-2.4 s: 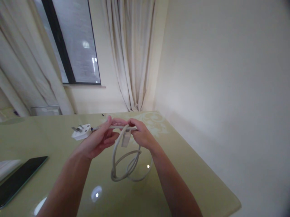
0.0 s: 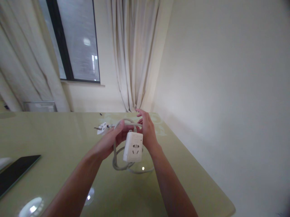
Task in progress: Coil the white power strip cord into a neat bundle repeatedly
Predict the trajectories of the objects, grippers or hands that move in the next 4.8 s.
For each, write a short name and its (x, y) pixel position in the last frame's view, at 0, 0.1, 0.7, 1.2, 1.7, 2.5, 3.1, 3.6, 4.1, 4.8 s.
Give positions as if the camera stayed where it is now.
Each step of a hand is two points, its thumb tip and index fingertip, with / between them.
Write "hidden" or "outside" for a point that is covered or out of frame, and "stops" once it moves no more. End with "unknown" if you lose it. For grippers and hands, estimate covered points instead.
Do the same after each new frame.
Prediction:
white power strip with cord: (130, 146) (132, 147) (126, 148) (123, 161) (123, 161) (128, 172) (125, 151) (121, 146) (100, 133) (94, 143)
left hand: (126, 120)/(136, 127) (127, 120)/(136, 121) (120, 120)/(133, 119) (118, 116)/(123, 126) (117, 122)/(133, 110) (111, 129)/(123, 140) (73, 132)/(71, 164) (109, 146)/(94, 168) (104, 145)/(100, 152) (79, 157)/(91, 146)
right hand: (135, 125)/(136, 110) (136, 124)/(136, 109) (129, 129)/(124, 125) (123, 140)/(119, 130) (143, 127)/(134, 120) (156, 127)/(142, 127) (149, 125)/(144, 132) (138, 122)/(139, 126) (99, 121)/(112, 113) (132, 148)/(131, 148)

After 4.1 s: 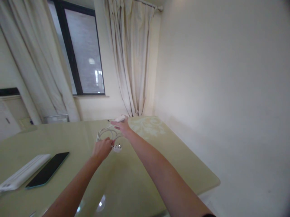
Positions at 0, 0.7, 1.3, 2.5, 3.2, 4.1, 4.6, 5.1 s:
white power strip with cord: (111, 133) (107, 141) (107, 141) (107, 141) (119, 146) (120, 139) (113, 142) (122, 147)
left hand: (115, 142)/(112, 148) (96, 154)/(103, 146) (133, 160)/(139, 153) (127, 158)/(132, 152) (114, 151)/(116, 151) (115, 141)/(114, 146) (105, 145)/(107, 142) (106, 149)/(113, 141)
right hand: (111, 123)/(119, 117) (137, 145)/(136, 145) (135, 154)/(131, 151) (130, 155)/(127, 149) (129, 151)/(129, 148) (135, 142)/(129, 149) (140, 136)/(133, 143) (137, 143)/(139, 143)

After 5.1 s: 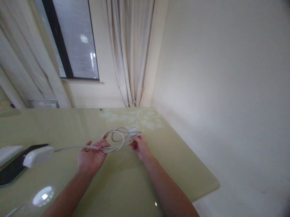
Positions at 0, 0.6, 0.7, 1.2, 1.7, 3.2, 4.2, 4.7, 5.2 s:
white power strip with cord: (112, 141) (116, 136) (118, 136) (125, 136) (122, 137) (116, 137) (120, 134) (122, 137) (120, 144)
left hand: (93, 142)/(102, 134) (95, 138)/(99, 137) (94, 138)/(97, 139) (113, 139)/(113, 146) (102, 137)/(106, 141) (90, 132)/(96, 137) (91, 140)/(93, 136) (101, 140)/(103, 136) (108, 150)/(111, 145)
right hand: (131, 136)/(134, 137) (123, 140)/(126, 137) (122, 141)/(126, 138) (139, 130)/(132, 135) (134, 132)/(136, 134) (134, 134)/(134, 129) (141, 132)/(144, 129) (141, 130)/(145, 129) (142, 130)/(144, 132)

